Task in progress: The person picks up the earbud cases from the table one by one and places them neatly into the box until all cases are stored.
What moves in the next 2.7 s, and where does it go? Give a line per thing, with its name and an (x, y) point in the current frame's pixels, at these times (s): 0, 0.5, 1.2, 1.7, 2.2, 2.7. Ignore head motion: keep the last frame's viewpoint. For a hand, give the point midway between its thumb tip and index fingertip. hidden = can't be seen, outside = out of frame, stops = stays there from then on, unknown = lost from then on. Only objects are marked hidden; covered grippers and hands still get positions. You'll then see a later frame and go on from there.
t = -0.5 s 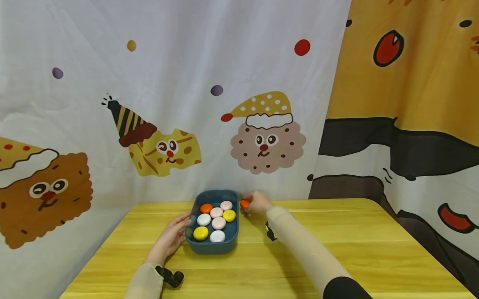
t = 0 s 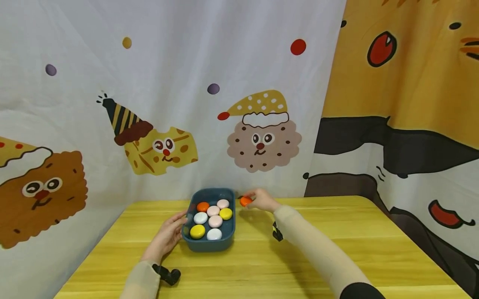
orange earbud case: (245, 201) (252, 207) (248, 208) (239, 206) (229, 208) (224, 218)
right hand: (246, 204) (252, 210) (247, 210) (239, 209) (229, 211) (223, 221)

